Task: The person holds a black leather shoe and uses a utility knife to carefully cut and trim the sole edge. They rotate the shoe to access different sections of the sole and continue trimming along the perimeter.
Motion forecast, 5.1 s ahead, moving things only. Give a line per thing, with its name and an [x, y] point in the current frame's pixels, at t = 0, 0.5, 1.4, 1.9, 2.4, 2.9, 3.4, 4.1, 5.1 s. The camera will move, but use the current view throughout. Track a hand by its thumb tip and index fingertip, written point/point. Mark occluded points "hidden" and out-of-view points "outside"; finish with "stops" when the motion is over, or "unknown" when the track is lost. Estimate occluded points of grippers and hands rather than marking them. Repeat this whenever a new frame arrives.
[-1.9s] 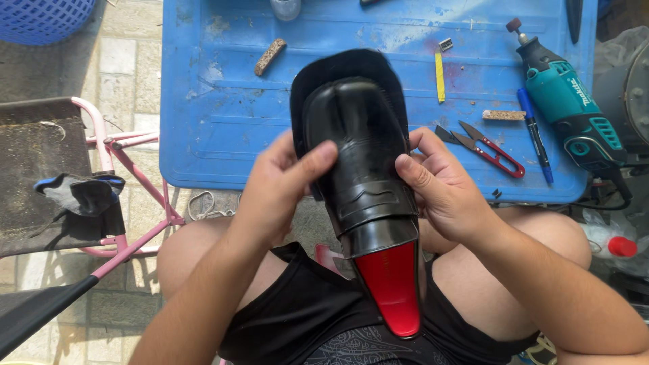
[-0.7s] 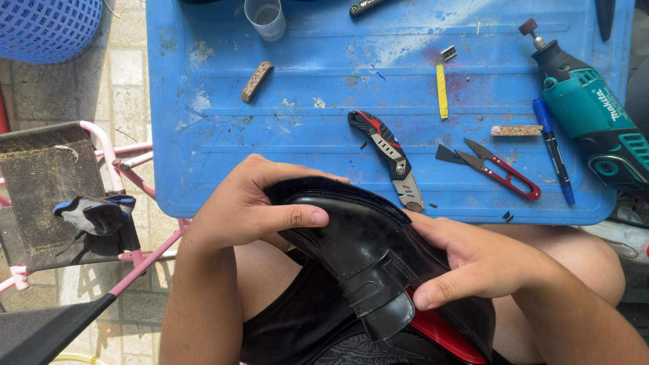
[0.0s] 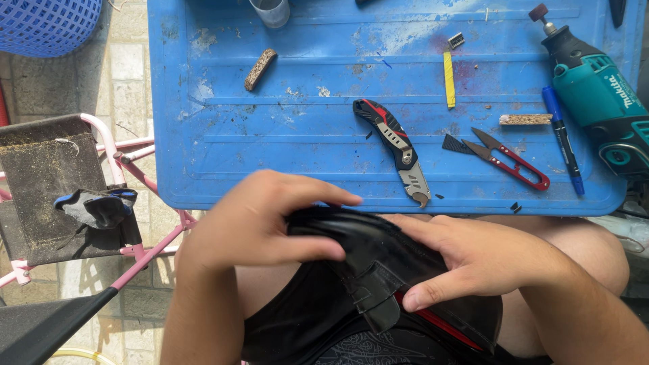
black leather loafer with red lining: [396, 269] [402, 286] [392, 248] [391, 209] [383, 197] [391, 181] [396, 181] [207, 167] [372, 223]
red and black folding hook-blade knife: [394, 144] [394, 144] [394, 144] hidden hidden hidden hidden [390, 137] [410, 97]
left hand: [339, 251]/[353, 204] [361, 284]/[378, 233] [317, 213]/[338, 178] [309, 156]/[329, 138] [311, 167]/[332, 140] [335, 175]/[357, 146] [353, 186]/[368, 164] [171, 147]/[200, 132] [348, 188]/[354, 168]
right hand: [410, 304]/[364, 229] [411, 316]/[369, 254] [448, 275]/[400, 217] [465, 235]/[411, 187] [452, 220]/[402, 175] [444, 209]/[369, 195] [433, 218]/[376, 193] [382, 174]/[394, 141] [411, 190]/[385, 169]

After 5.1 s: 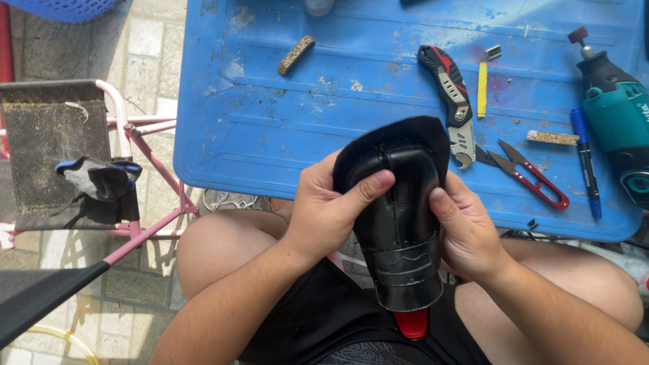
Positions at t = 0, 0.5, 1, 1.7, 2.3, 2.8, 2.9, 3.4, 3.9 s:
black leather loafer with red lining: [398, 218] [396, 228] [362, 198] [393, 194] [386, 218] [390, 214] [389, 214] [389, 221] [420, 162]
left hand: [384, 175]/[390, 158] [385, 189]/[391, 170] [236, 131]/[268, 68] [354, 165]/[296, 71] [294, 137]/[263, 79] [307, 139]/[270, 76] [324, 154]/[282, 83] [357, 198]/[296, 112] [327, 198]/[339, 192]
right hand: [439, 190]/[412, 167] [427, 189]/[402, 166] [434, 232]/[353, 202] [440, 214]/[390, 242] [457, 232]/[406, 281] [439, 228]/[403, 290] [440, 226]/[399, 280] [434, 236]/[385, 275] [447, 254]/[400, 192]

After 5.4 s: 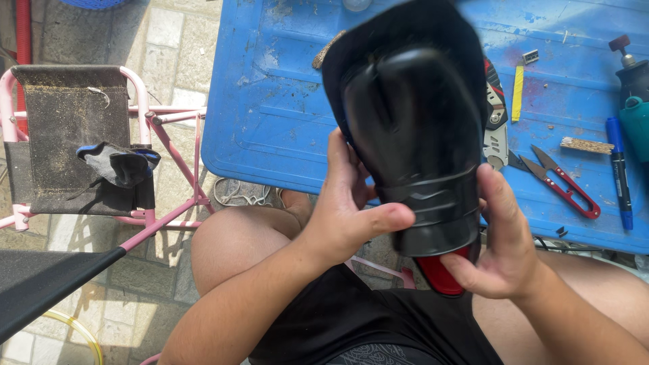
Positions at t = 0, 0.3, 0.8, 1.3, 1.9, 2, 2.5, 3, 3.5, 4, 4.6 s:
black leather loafer with red lining: [414, 147] [431, 192] [414, 197] [382, 190] [206, 113] [188, 111] [320, 148] [316, 155] [357, 202] [368, 187] [376, 177]
slim black utility knife: hidden hidden [484, 2] [484, 2] [484, 2] [484, 2] outside [519, 32] [463, 241] [482, 214] [453, 217]
left hand: [417, 209]/[371, 117] [420, 200]/[404, 146] [415, 325]/[365, 159] [409, 260]/[323, 159] [209, 162]/[206, 125] [197, 158]/[190, 123] [314, 208]/[276, 111] [311, 187]/[276, 117] [363, 221]/[378, 204] [368, 208]/[384, 191] [372, 199]/[387, 187]
right hand: [445, 257]/[492, 161] [481, 212]/[483, 167] [485, 195]/[476, 176] [455, 201]/[457, 179] [604, 161]/[617, 169] [591, 158]/[603, 167] outside outside [447, 239]/[458, 206] [480, 223]/[473, 188] [464, 241]/[442, 194]

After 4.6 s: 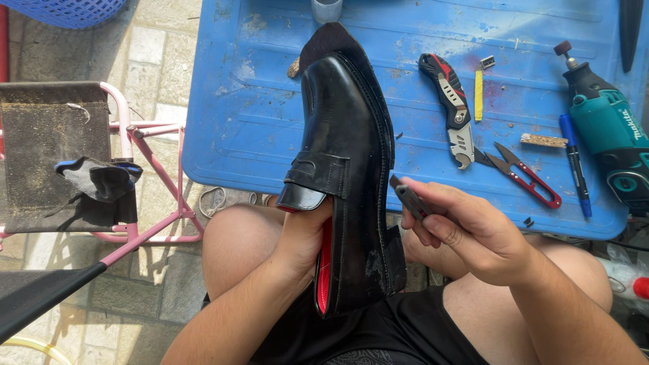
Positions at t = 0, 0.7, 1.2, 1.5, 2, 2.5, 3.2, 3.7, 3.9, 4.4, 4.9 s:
black leather loafer with red lining: [347, 172] [357, 184] [357, 186] [357, 187] [356, 187] [358, 189] [360, 193] [360, 194] [360, 194] [354, 191] [351, 189]
left hand: [344, 192]/[359, 181] [357, 203]/[369, 196] [366, 207]/[376, 203] [368, 205]/[379, 199] [369, 210]/[377, 201] [368, 214]/[378, 207] [368, 220]/[376, 212] [368, 220]/[377, 214] [369, 220]/[378, 217] [362, 214]/[374, 212] [364, 213]/[374, 208]
right hand: [430, 227]/[407, 184] [410, 204]/[408, 172] [406, 211]/[406, 174] [406, 210]/[403, 173] [404, 211]/[404, 176] [403, 212]/[408, 180] [402, 212]/[406, 180] [403, 211]/[406, 181] [407, 209]/[410, 182] [405, 202]/[407, 171] [403, 204]/[406, 168]

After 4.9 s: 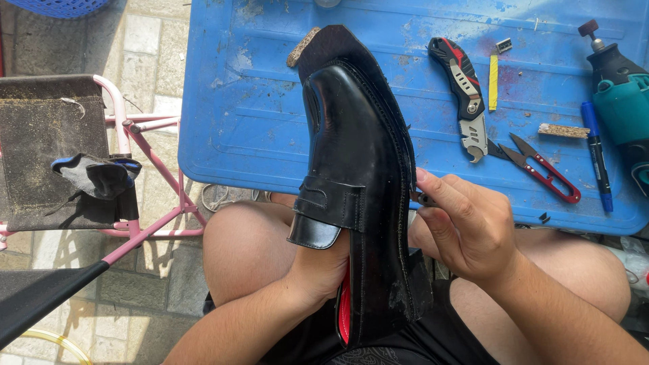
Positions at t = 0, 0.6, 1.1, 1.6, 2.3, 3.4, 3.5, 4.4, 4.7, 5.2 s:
black leather loafer with red lining: [359, 190] [362, 193] [366, 195] [366, 194] [361, 185] [368, 192] [368, 193] [376, 200] stops
slim black utility knife: [422, 198] [424, 199] [426, 203] [424, 201] [440, 211] [429, 208] [428, 207] [431, 213] stops
left hand: [374, 216]/[384, 208] [374, 222]/[384, 218] [375, 230]/[385, 228] [378, 227]/[387, 224] [372, 214]/[382, 203] [377, 222]/[385, 217] [375, 225]/[384, 217] [379, 235]/[386, 222] [380, 239]/[389, 225] [380, 240]/[391, 230]
right hand: [417, 206]/[421, 169] [421, 210]/[425, 173] [427, 212]/[430, 177] [421, 215]/[426, 178] [451, 223]/[425, 187] [426, 212]/[428, 180] [425, 212]/[429, 182] [422, 216]/[429, 187] [426, 216]/[428, 189] [428, 217]/[429, 189]

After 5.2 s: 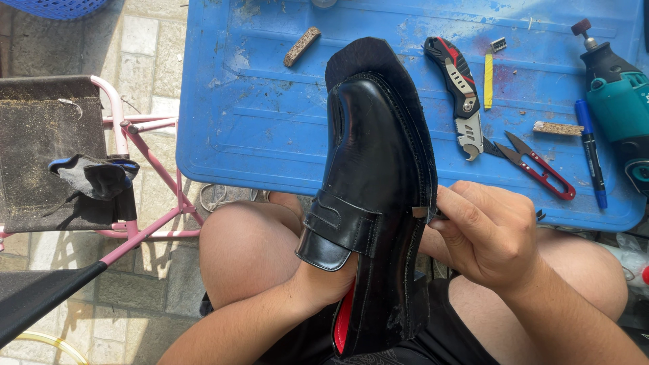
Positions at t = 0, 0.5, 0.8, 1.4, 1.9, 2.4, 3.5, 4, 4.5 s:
black leather loafer with red lining: [376, 201] [376, 202] [378, 202] [380, 204] [381, 205] [382, 206] [362, 201] [335, 241] [285, 250]
slim black utility knife: [430, 213] [430, 211] [430, 211] [431, 211] [433, 211] [434, 211] [419, 197] [382, 226] [360, 225]
left hand: [378, 238]/[389, 227] [379, 238]/[389, 229] [382, 239]/[391, 232] [379, 239]/[389, 234] [377, 238]/[389, 235] [379, 240]/[389, 236] [365, 219]/[378, 207] [317, 286]/[314, 265] [311, 310]/[184, 174]
right hand: [425, 213]/[426, 186] [424, 212]/[427, 186] [423, 212]/[426, 187] [428, 210]/[429, 187] [431, 210]/[430, 189] [432, 210]/[428, 189] [418, 206]/[410, 176] [387, 233]/[374, 207] [357, 231]/[350, 206]

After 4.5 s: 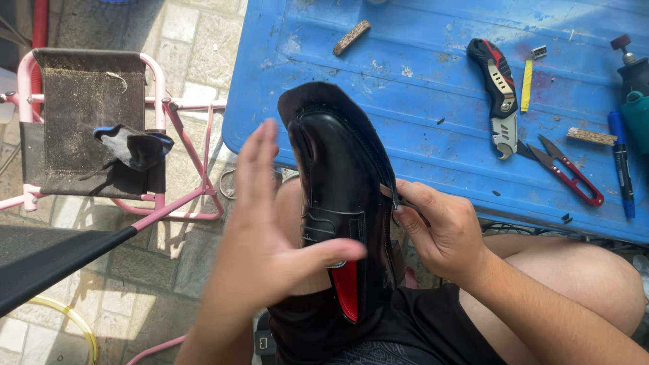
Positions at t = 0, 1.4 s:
black leather loafer with red lining: [345, 203] [367, 196]
slim black utility knife: [402, 200] [496, 181]
left hand: [360, 264]/[265, 122] [391, 234]/[335, 99]
right hand: [398, 206]/[394, 180] [484, 190]/[492, 168]

